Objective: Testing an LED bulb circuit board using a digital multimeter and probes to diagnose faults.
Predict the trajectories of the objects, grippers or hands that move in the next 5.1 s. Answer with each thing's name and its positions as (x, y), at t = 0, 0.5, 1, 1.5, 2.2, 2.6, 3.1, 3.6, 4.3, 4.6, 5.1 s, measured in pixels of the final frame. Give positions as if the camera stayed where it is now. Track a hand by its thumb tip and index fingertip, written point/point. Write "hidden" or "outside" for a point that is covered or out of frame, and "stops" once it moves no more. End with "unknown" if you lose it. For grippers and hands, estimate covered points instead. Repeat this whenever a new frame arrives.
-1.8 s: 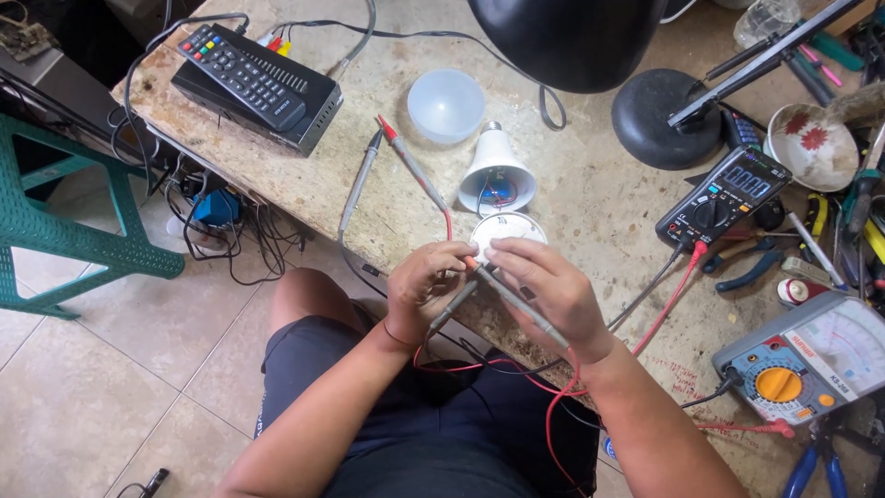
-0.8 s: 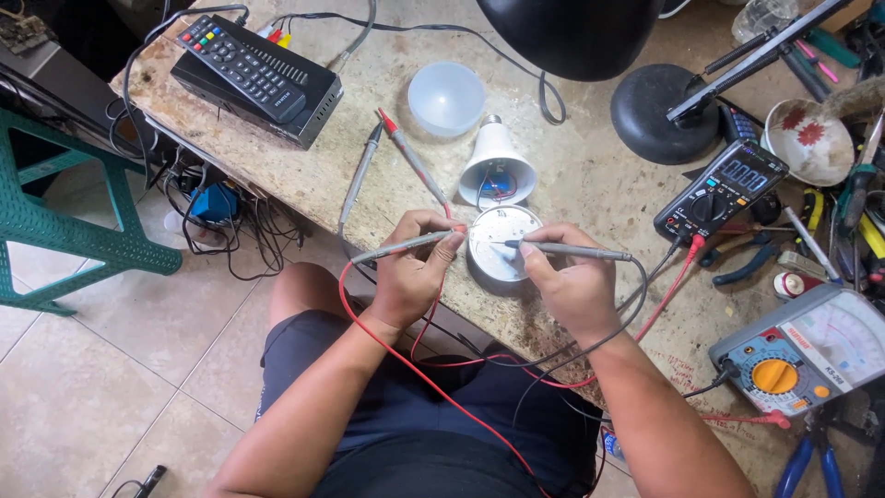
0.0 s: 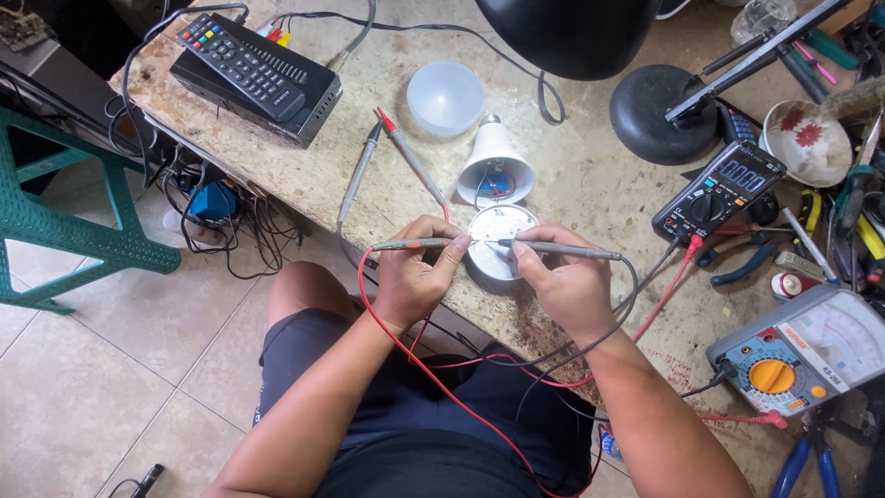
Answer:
grey multimeter probe with red tip and red lead: (418, 243) (420, 243) (420, 243) (419, 245) (404, 245) (410, 244) (418, 245) (400, 244) (456, 261) (457, 257) (456, 253)
grey multimeter probe with black tip and black lead: (559, 248) (559, 248) (558, 248) (559, 246) (553, 249) (554, 248) (564, 247) (608, 231) (579, 241) (585, 235) (591, 232)
left hand: (467, 234)/(456, 240) (470, 234)/(457, 240) (470, 233)/(457, 240) (470, 234)/(457, 240) (462, 240)/(452, 239) (466, 237)/(453, 238) (466, 233)/(455, 237) (441, 224)/(438, 222) (508, 289)/(483, 216) (498, 280)/(480, 212) (494, 272)/(481, 212)
right hand: (514, 248)/(516, 241) (513, 248)/(516, 240) (513, 247)/(516, 239) (513, 246)/(514, 238) (519, 247)/(519, 235) (515, 246)/(514, 236) (519, 244)/(516, 235) (569, 213)/(572, 210) (544, 235)/(543, 218) (546, 237)/(551, 219) (548, 232)/(561, 214)

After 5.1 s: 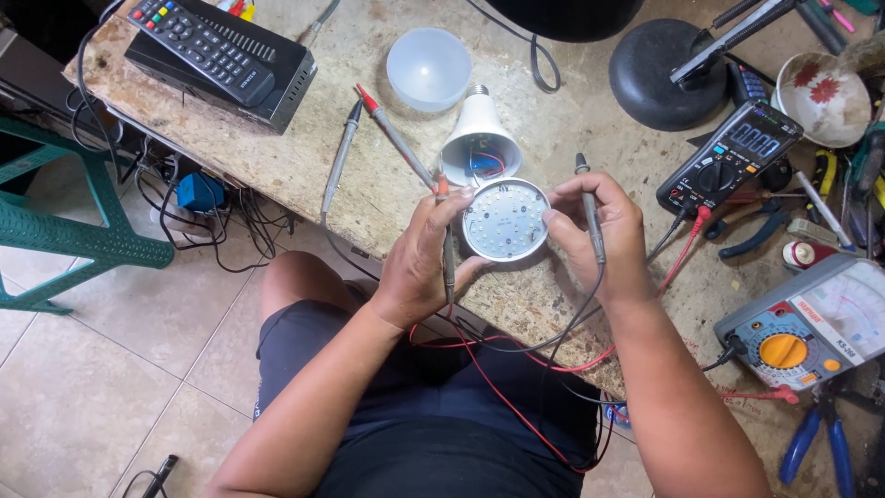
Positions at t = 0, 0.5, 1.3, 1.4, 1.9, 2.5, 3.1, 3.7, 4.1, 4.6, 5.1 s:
left hand: (489, 258)/(471, 196) (488, 259)/(471, 198) (490, 264)/(474, 198) (490, 264)/(474, 200) (495, 274)/(475, 207) (493, 270)/(477, 205) (495, 272)/(476, 209) stops

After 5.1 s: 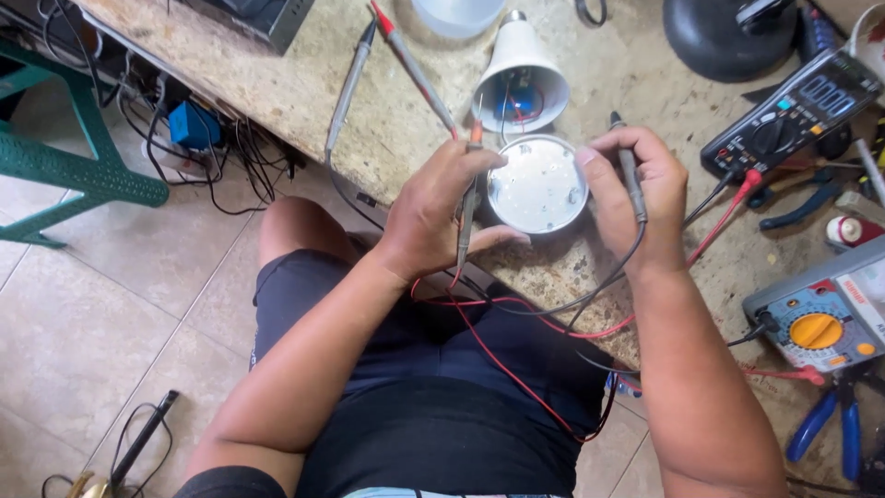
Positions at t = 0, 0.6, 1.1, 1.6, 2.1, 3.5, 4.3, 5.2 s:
grey multimeter probe with red tip and red lead: (469, 198) (471, 197) (466, 198) (465, 209) (467, 199) (466, 199) (463, 197) (442, 197)
grey multimeter probe with black tip and black lead: (629, 172) (629, 170) (623, 171) (610, 172) stops
left hand: (519, 234)/(504, 160) (523, 235)/(510, 156) (516, 231)/(505, 151) (520, 238)/(503, 153) (513, 238)/(500, 152) (516, 233)/(502, 152) (517, 236)/(499, 161) (480, 188)/(496, 146)
right hand: (586, 151)/(591, 147) (587, 149)/(592, 147) (584, 154)/(586, 147) (572, 160)/(578, 153) (573, 156)/(576, 151) (569, 165)/(574, 153) (575, 157)/(576, 151) (572, 158)/(572, 149)

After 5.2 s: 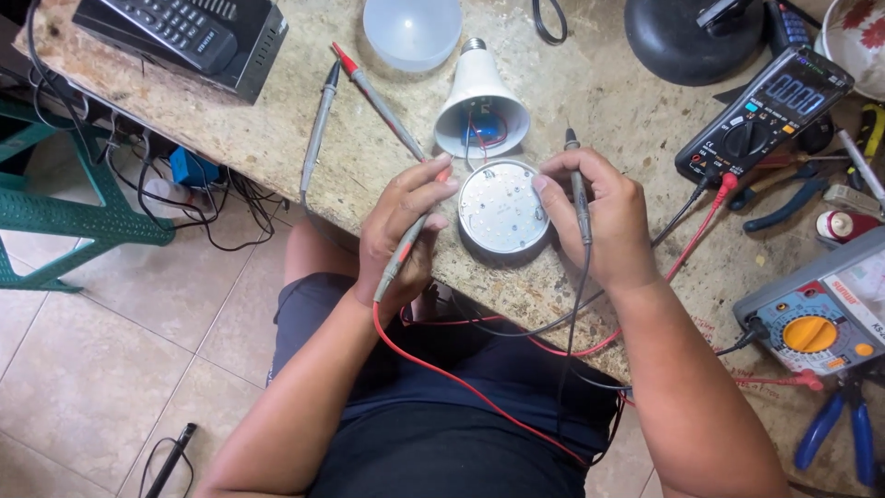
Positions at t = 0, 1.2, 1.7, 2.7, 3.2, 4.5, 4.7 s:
grey multimeter probe with red tip and red lead: (408, 238) (401, 204) (410, 189) (407, 188) (403, 185) (424, 211) (426, 213)
grey multimeter probe with black tip and black lead: (579, 190) (616, 186) (578, 210) (569, 211) (559, 215) (582, 195) (586, 192)
left hand: (443, 227)/(456, 183) (449, 192)/(451, 182) (452, 183)/(456, 178) (460, 180)/(466, 178) (447, 181)/(461, 178) (472, 202)/(465, 196) (471, 201)/(465, 195)
right hand: (541, 182)/(541, 173) (590, 161)/(573, 134) (530, 199)/(532, 187) (526, 204)/(528, 188) (537, 205)/(535, 200) (539, 186)/(540, 179) (538, 181)/(539, 175)

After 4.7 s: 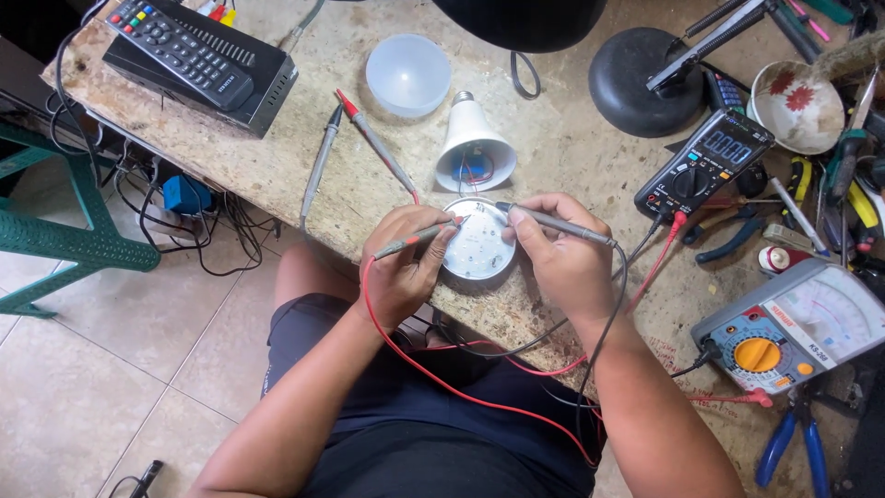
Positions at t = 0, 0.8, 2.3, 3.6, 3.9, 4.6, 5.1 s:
grey multimeter probe with red tip and red lead: (415, 238) (426, 243) (426, 242) (382, 242) (405, 250) (404, 253) (395, 247)
grey multimeter probe with black tip and black lead: (556, 224) (556, 217) (559, 215) (590, 210) (552, 227) (559, 224) (560, 223)
left hand: (456, 228)/(450, 223) (463, 232)/(460, 223) (465, 231)/(462, 221) (415, 219)/(416, 200) (428, 222)/(426, 208) (429, 229)/(423, 211) (411, 222)/(400, 201)
right hand: (514, 214)/(515, 208) (513, 212)/(514, 211) (517, 208)/(516, 209) (567, 185)/(557, 169) (518, 222)/(519, 209) (517, 212)/(531, 209) (519, 212)/(531, 210)

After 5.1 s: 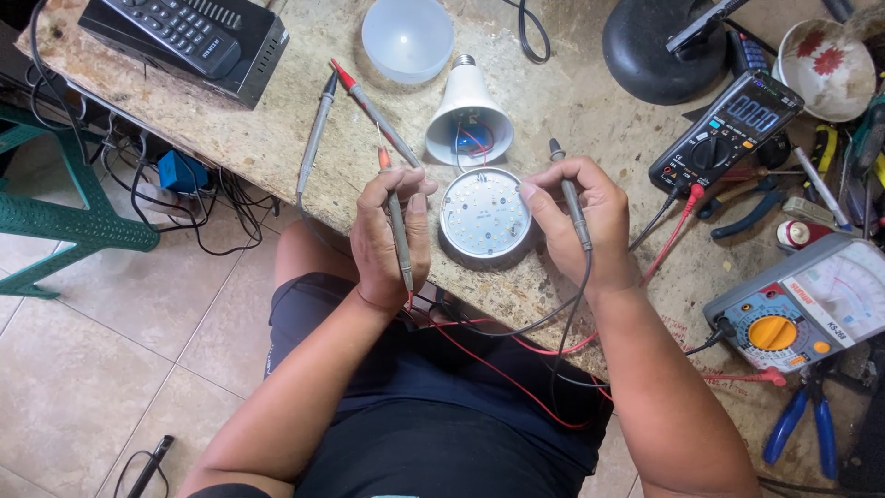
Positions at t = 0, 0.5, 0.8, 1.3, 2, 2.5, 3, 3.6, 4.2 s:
grey multimeter probe with red tip and red lead: (397, 224) (402, 221) (408, 220) (406, 237) (442, 204) (461, 219) (462, 218) (464, 219) (640, 268)
grey multimeter probe with black tip and black lead: (571, 198) (574, 199) (574, 198) (569, 197) (590, 181) (611, 173) (600, 175) (597, 176) (666, 274)
left hand: (414, 198)/(402, 175) (424, 198)/(407, 172) (433, 200)/(414, 171) (431, 204)/(434, 178) (486, 200)/(480, 194) (501, 219)/(492, 208) (501, 216)/(494, 206) (498, 215)/(494, 207) (465, 240)/(433, 176)
right hand: (527, 186)/(541, 184) (531, 186)/(542, 183) (530, 185)/(541, 184) (534, 186)/(540, 180) (550, 170)/(556, 152) (567, 158)/(557, 175) (559, 166)/(553, 182) (558, 168)/(551, 181) (642, 301)/(629, 267)

